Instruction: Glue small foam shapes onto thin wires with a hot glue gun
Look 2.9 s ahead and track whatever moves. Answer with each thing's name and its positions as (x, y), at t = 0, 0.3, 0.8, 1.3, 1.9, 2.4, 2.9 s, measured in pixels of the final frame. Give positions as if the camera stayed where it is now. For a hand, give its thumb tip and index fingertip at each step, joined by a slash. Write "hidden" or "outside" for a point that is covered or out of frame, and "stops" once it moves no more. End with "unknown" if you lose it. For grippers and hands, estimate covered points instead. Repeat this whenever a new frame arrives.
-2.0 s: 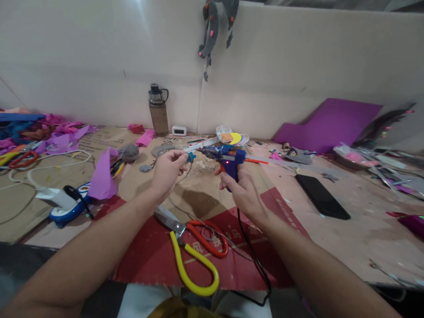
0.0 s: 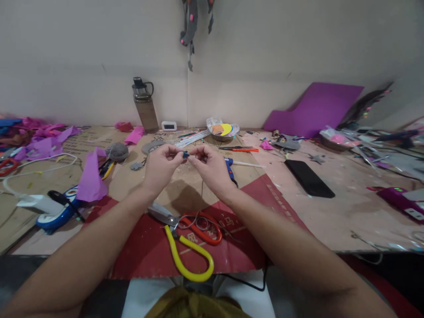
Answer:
small teal foam shape: (185, 155) (188, 157) (189, 159) (189, 160) (190, 164) stops
left hand: (184, 152)/(182, 154) (187, 154)/(184, 156) (190, 155)/(187, 157) (192, 156)/(189, 158) (194, 158)/(190, 163) stops

